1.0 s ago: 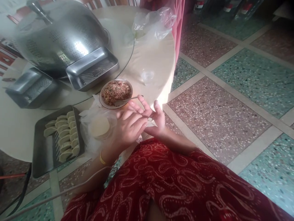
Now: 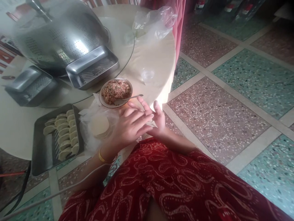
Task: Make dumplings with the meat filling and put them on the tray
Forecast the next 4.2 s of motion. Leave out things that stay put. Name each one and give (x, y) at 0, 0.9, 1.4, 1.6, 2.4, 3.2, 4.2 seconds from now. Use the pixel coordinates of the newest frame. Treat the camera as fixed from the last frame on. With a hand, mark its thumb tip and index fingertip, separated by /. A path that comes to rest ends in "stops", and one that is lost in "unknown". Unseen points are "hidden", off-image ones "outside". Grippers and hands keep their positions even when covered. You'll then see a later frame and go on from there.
folded dumpling: (152, 123) (144, 120) (136, 122) (134, 123) (114, 139) (41, 135) (52, 132)
left hand: (151, 125)/(151, 119) (140, 122)/(139, 119) (133, 125)/(130, 125) (131, 127)/(129, 130) (114, 140)/(115, 132) (43, 137)/(46, 133) (54, 136)/(56, 133)
right hand: (155, 99)/(137, 98) (154, 95)/(136, 94) (148, 96)/(130, 94) (144, 97)/(128, 96) (115, 111)/(99, 114) (115, 117)/(104, 113) (122, 109)/(113, 105)

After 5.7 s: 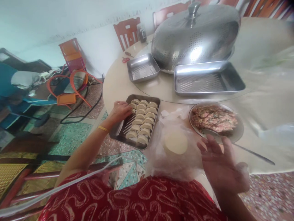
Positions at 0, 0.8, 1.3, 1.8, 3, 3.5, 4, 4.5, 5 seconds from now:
round dumpling wrapper: hidden hidden hidden (176, 136) (213, 163) (204, 160) (206, 159) (205, 160) (208, 166)
metal spoon: (237, 145) (237, 145) (237, 145) (237, 145) (237, 145) (237, 145) (230, 130) (229, 140) (230, 142)
left hand: (131, 111)/(131, 109) (175, 147)/(174, 143) (175, 141)/(170, 143) (169, 137)/(173, 138) (199, 144)/(225, 155) (195, 143)/(215, 150) (201, 143)/(214, 148) (197, 144)/(213, 149) (202, 147)/(217, 152)
right hand: (246, 161)/(224, 139) (211, 174)/(205, 168) (201, 163)/(195, 158) (179, 129)/(177, 129) (204, 178)/(205, 174) (210, 173)/(206, 170) (258, 146)/(251, 134) (248, 150)/(237, 144) (249, 156)/(239, 150)

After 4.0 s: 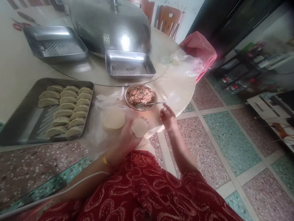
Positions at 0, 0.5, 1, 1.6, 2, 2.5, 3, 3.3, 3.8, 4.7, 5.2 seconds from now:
metal spoon: (152, 104) (148, 107) (149, 109) (149, 110) (151, 106) (151, 105) (150, 108) (151, 108) (152, 108) (155, 105) (157, 102)
right hand: (163, 108)/(161, 103) (155, 109)/(152, 109) (157, 113)/(154, 112) (153, 113)/(150, 114) (156, 109)/(153, 109) (154, 102)/(152, 107) (152, 112)/(150, 112) (154, 111)/(152, 111) (158, 109)/(154, 110) (162, 107)/(158, 108) (162, 107)/(160, 109)

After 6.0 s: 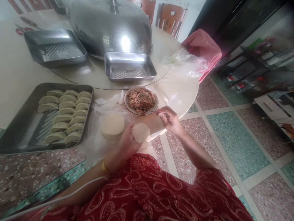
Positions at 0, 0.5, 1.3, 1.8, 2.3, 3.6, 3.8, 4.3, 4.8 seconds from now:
round dumpling wrapper: (141, 133) (138, 127) (138, 129) (137, 129) (137, 130) (139, 130) (139, 129) (139, 130) (138, 127)
metal spoon: (153, 111) (153, 110) (159, 127) (171, 133) (160, 137) (157, 137) (159, 133) (152, 112) (152, 112)
left hand: (134, 123)/(145, 123) (130, 118)/(141, 117) (127, 121)/(141, 118) (124, 122)/(136, 116) (127, 122)/(140, 116) (127, 121)/(143, 117) (128, 121)/(143, 118) (131, 121)/(143, 119) (130, 120)/(142, 119)
right hand: (159, 115)/(155, 115) (166, 106)/(162, 110) (171, 130)/(166, 128) (184, 140)/(179, 137) (171, 144)/(167, 142) (170, 149)/(165, 147) (173, 142)/(169, 141) (160, 116)/(157, 115) (159, 114)/(156, 114)

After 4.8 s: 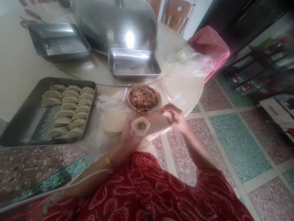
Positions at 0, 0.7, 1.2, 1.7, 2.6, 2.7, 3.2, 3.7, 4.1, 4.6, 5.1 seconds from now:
metal spoon: (155, 111) (163, 126) (172, 133) (164, 138) (160, 116) (161, 116) (157, 111) (155, 110) (162, 118) (161, 133) (160, 136)
left hand: (133, 118)/(144, 117) (130, 117)/(144, 115) (132, 120)/(144, 116) (132, 121)/(145, 117) (132, 114)/(144, 112) (133, 114)/(144, 112) (132, 114)/(142, 111) (131, 115)/(138, 110) (132, 119)/(145, 117) (131, 119)/(146, 118) (132, 118)/(148, 118)
right hand: (162, 114)/(159, 113) (176, 131)/(171, 130) (182, 137)/(177, 136) (175, 144)/(171, 141) (170, 116)/(167, 116) (172, 117)/(169, 116) (165, 112)/(162, 112) (165, 111)/(161, 110) (173, 118)/(168, 117) (176, 138)/(171, 137) (173, 145)/(168, 144)

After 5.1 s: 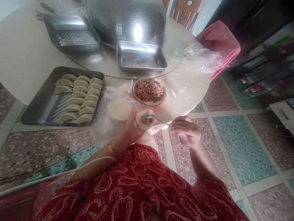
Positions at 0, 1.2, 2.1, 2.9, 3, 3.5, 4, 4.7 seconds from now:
round dumpling wrapper: (146, 120) (147, 118) (147, 117) (149, 121) (151, 121) (166, 134) (162, 129) (160, 121)
metal spoon: (163, 122) (167, 116) (165, 121) (160, 104) (163, 104) (161, 101) stops
left hand: (136, 108)/(152, 109) (138, 106)/(152, 106) (137, 105)/(152, 106) (142, 110)/(155, 111) (144, 110)/(158, 113) (160, 118)/(171, 122) (156, 116)/(168, 120) (152, 109)/(162, 109)
right hand: (175, 133)/(170, 130) (177, 124)/(175, 121) (179, 130)/(177, 128) (170, 108)/(169, 105) (176, 111)/(174, 108) (175, 124)/(169, 126) (191, 112)/(184, 111) (193, 92)/(185, 90)

